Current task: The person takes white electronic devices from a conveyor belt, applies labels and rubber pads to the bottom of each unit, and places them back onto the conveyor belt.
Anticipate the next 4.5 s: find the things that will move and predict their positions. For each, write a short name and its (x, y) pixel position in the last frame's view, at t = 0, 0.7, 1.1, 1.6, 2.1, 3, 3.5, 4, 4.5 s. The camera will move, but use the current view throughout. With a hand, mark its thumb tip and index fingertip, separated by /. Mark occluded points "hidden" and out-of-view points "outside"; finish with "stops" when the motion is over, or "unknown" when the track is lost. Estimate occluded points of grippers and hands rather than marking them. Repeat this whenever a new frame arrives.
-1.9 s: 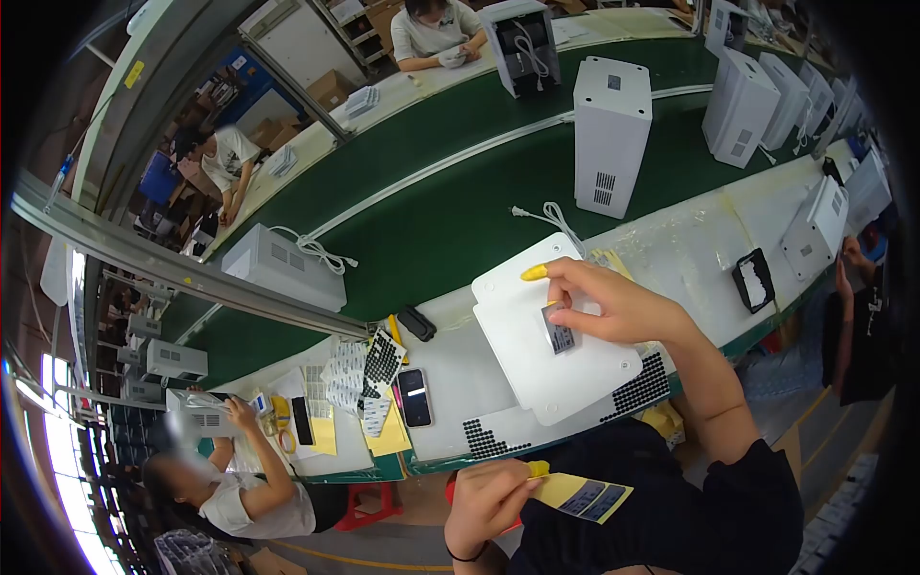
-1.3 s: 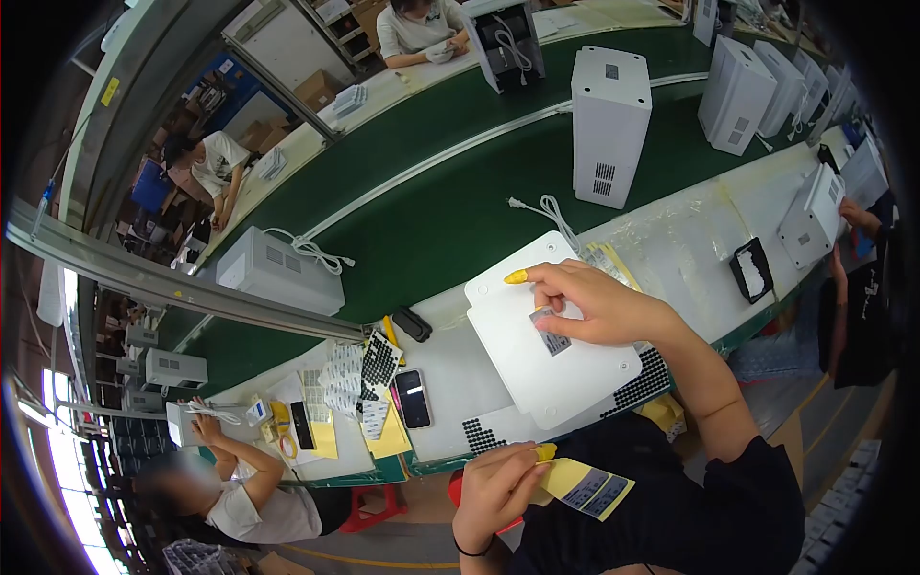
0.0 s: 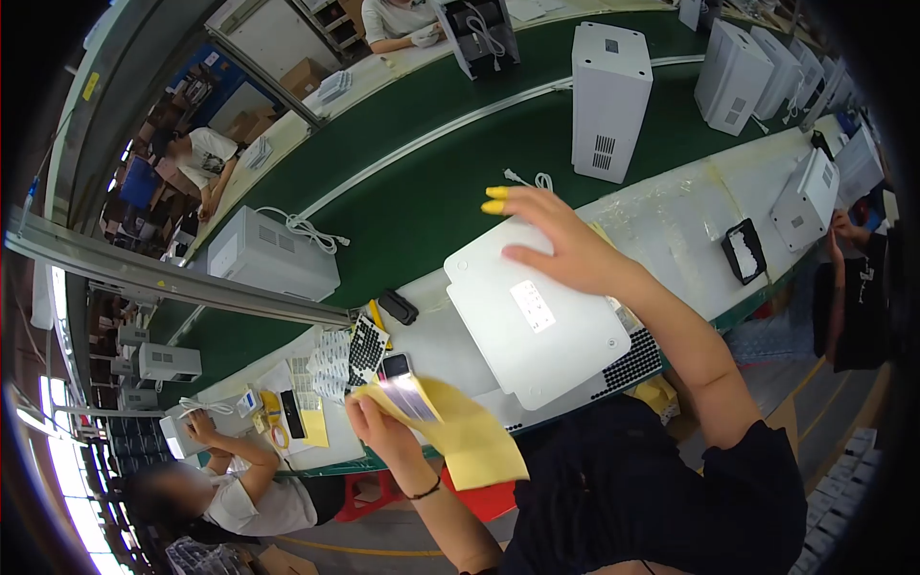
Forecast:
yellow label backing sheet: (453, 427) (452, 343) stops
black round rubber pad: hidden hidden hidden hidden hidden (465, 366) (461, 308) (455, 287) (464, 261)
left hand: (364, 402)/(371, 395) (454, 400)/(438, 395) (519, 434)/(520, 422) (521, 428)/(525, 414) (518, 413)/(511, 398) (467, 372)/(430, 348) (462, 314)/(415, 288) (454, 291)/(414, 264) (460, 264)/(450, 242)
right hand: (517, 248)/(506, 213) (609, 360)/(604, 353) (608, 354)/(599, 346) (604, 351)/(599, 341) (561, 217)/(567, 204) (546, 221)/(545, 210) (518, 216)/(522, 182) (526, 211)/(526, 180) (526, 218)/(523, 179)

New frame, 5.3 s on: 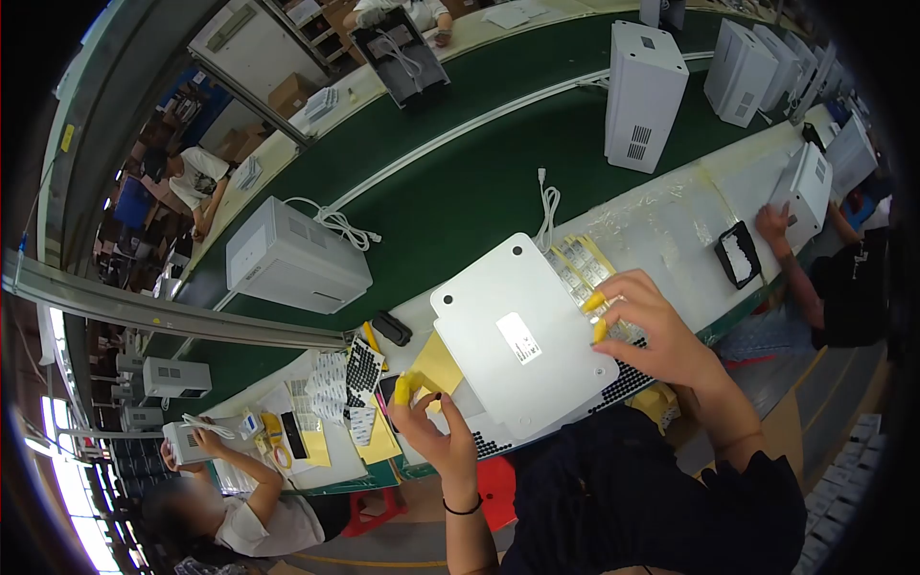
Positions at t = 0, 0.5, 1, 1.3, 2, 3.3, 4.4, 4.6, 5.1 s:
white electronic device: (523, 336) (519, 339) (518, 340) (518, 339) (515, 342) (433, 176) (460, 119) stops
white electronic device: (298, 256) (298, 256) (298, 256) (298, 256) (298, 256) (298, 256) (318, 222) (321, 220) (399, 271)
silver printed label: (519, 338) (519, 338) (519, 338) (519, 338) (519, 338) (424, 165) (440, 76) stops
black round rubber pad: (517, 249) (517, 249) (517, 249) (517, 249) (517, 249) (441, 106) (465, 51) stops
black round rubber pad: (447, 299) (447, 299) (447, 299) (447, 299) (447, 299) (378, 133) (415, 64) stops
left hand: (442, 398)/(400, 383) (454, 433)/(388, 434) (469, 443)/(399, 439) (499, 442)/(430, 428) (523, 442)/(520, 445) (435, 442)/(411, 430) (279, 237)/(269, 258) (290, 247)/(274, 263) (332, 347)/(343, 310)
right hand: (599, 346)/(609, 330) (606, 373)/(609, 363) (601, 398)/(614, 378) (595, 396)/(609, 377) (587, 402)/(597, 381) (442, 133)/(458, 105) (466, 166)/(463, 150) (437, 183)/(438, 185) (442, 234)/(438, 262)

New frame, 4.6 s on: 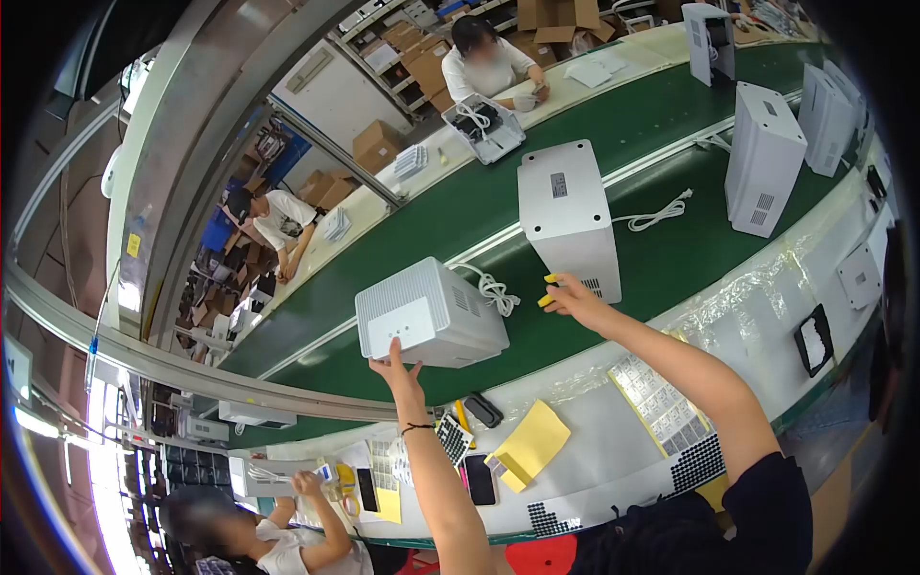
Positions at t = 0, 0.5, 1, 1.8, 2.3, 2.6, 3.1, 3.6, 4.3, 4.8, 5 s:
white electronic device: (430, 315) (511, 378) (541, 385) (613, 425) (616, 397) (599, 431) stops
yellow label backing sheet: (529, 447) (529, 447) (529, 447) (529, 447) (529, 439) (520, 450) outside (583, 569) (632, 523) (637, 518) (638, 517)
silver printed label: hidden hidden hidden hidden hidden hidden (591, 551) (601, 542) (610, 441) (596, 432) (596, 432)
left hand: (396, 339)/(375, 346) (434, 440)/(447, 404) (582, 441)/(519, 418) (597, 483)/(569, 460) (517, 476)/(501, 476) (504, 474)/(501, 470) outside (571, 573)/(569, 559) (621, 540)/(616, 540) (623, 537)/(622, 533) (622, 537)/(623, 532)
right hand: (551, 289)/(549, 285) (549, 334)/(541, 357) (585, 350)/(567, 358) (657, 342)/(646, 346) (669, 351)/(657, 353) (700, 372)/(697, 365) (600, 573)/(608, 566) (604, 552)/(609, 550) (611, 458)/(598, 427) (586, 446)/(574, 395) (586, 446)/(575, 397)

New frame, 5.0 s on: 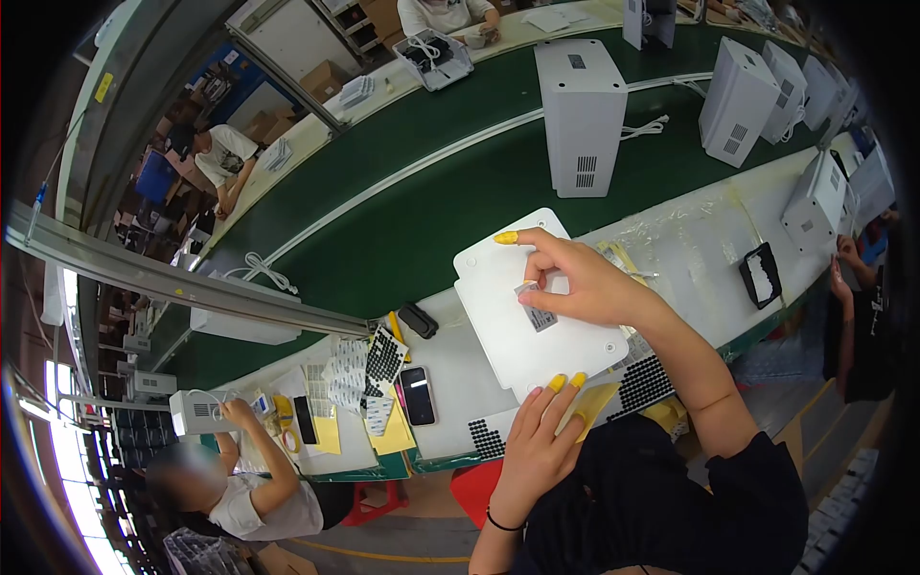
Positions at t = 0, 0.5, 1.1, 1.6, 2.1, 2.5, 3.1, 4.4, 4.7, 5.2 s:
yellow label backing sheet: (592, 405) (592, 407) (591, 410) (591, 418) (559, 507) (460, 386) (480, 374) stops
left hand: (579, 429)/(579, 420) (578, 429)/(579, 419) (577, 430)/(579, 420) (578, 427)/(578, 419) (504, 432)/(493, 421) (437, 401)/(438, 394) (554, 433)/(544, 409) (507, 438)/(497, 425) (492, 448)/(482, 437) (494, 433)/(496, 419)
right hand: (527, 301)/(510, 247) (526, 302)/(511, 251) (526, 301)/(512, 258) (538, 314)/(518, 280) (603, 241)/(598, 229) (637, 393)/(633, 382) (636, 380)/(630, 372) (628, 384)/(623, 381) (624, 380)/(620, 376) (613, 317)/(616, 307)

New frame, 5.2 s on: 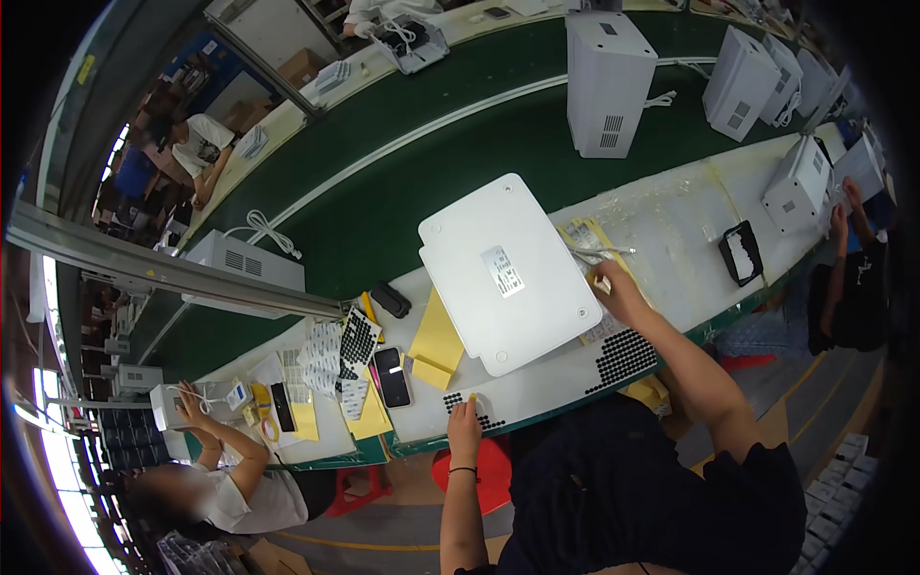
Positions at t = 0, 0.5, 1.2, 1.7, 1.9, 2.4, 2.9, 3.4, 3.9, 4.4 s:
black round rubber pad: hidden hidden hidden (425, 251) (430, 228) stops
left hand: (470, 413)/(472, 398) (470, 410)/(472, 394) (421, 346)/(392, 339) (421, 258)/(380, 238) (426, 233)/(394, 210) (433, 249)/(429, 233) (417, 288)/(392, 264) (494, 369)/(459, 339) (504, 367)/(495, 355) (491, 363)/(474, 345)
right hand: (588, 290)/(591, 280) (510, 183)/(519, 172) (521, 186)/(525, 164) (494, 185)/(500, 159) (494, 185)/(499, 160) (494, 185)/(498, 160) (516, 182)/(504, 169) (507, 187)/(509, 164) stops

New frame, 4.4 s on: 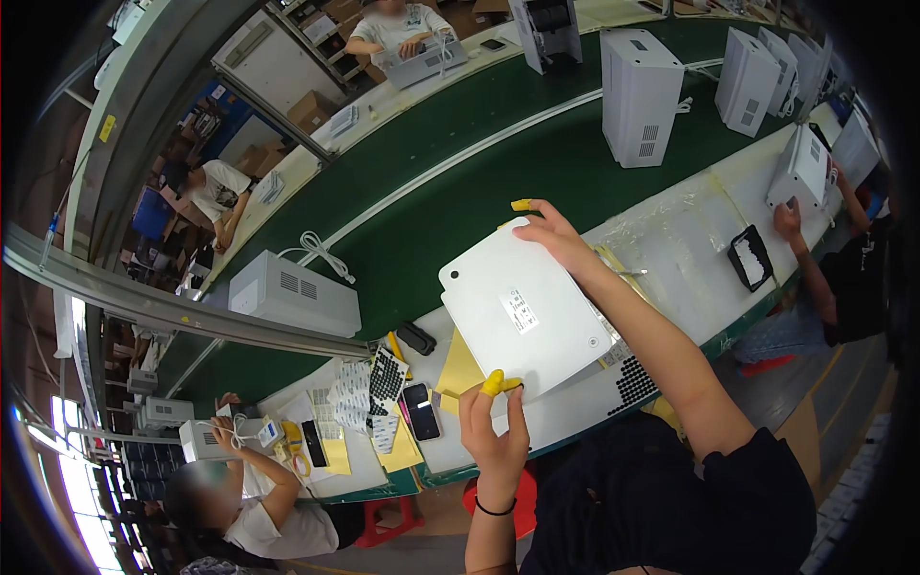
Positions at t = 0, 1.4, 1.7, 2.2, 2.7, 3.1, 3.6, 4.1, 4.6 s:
white electronic device: (525, 310) (521, 311) (521, 310) (522, 310) (520, 344) (491, 257) (474, 172) (460, 159) (468, 148)
white electronic device: (293, 295) (293, 295) (293, 295) (293, 295) (293, 295) (293, 295) (293, 295) (311, 275) (317, 272)
silver printed label: (519, 309) (519, 309) (519, 309) (519, 308) (518, 294) (458, 169) (462, 122) (446, 121) (457, 112)
black round rubber pad: (517, 232) (517, 232) (517, 232) (516, 232) hidden hidden hidden (485, 88) (489, 80)
black round rubber pad: (454, 275) (454, 275) (454, 275) (455, 273) hidden hidden hidden (433, 94) (441, 86)
left hand: (512, 393)/(495, 378) (516, 387)/(475, 364) (516, 387)/(474, 365) (521, 384)/(475, 368) (507, 425)/(456, 413) (481, 456)/(444, 456) (500, 415)/(468, 415) (299, 272)/(288, 297) (299, 264)/(284, 298)
right hand: (516, 230)/(518, 208) (600, 351)/(604, 334) (600, 365)/(603, 337) (583, 338)/(590, 286) (546, 253)/(538, 226) (477, 190)/(478, 165) (480, 121)/(486, 105) (489, 135)/(502, 118) (444, 236)/(442, 230)

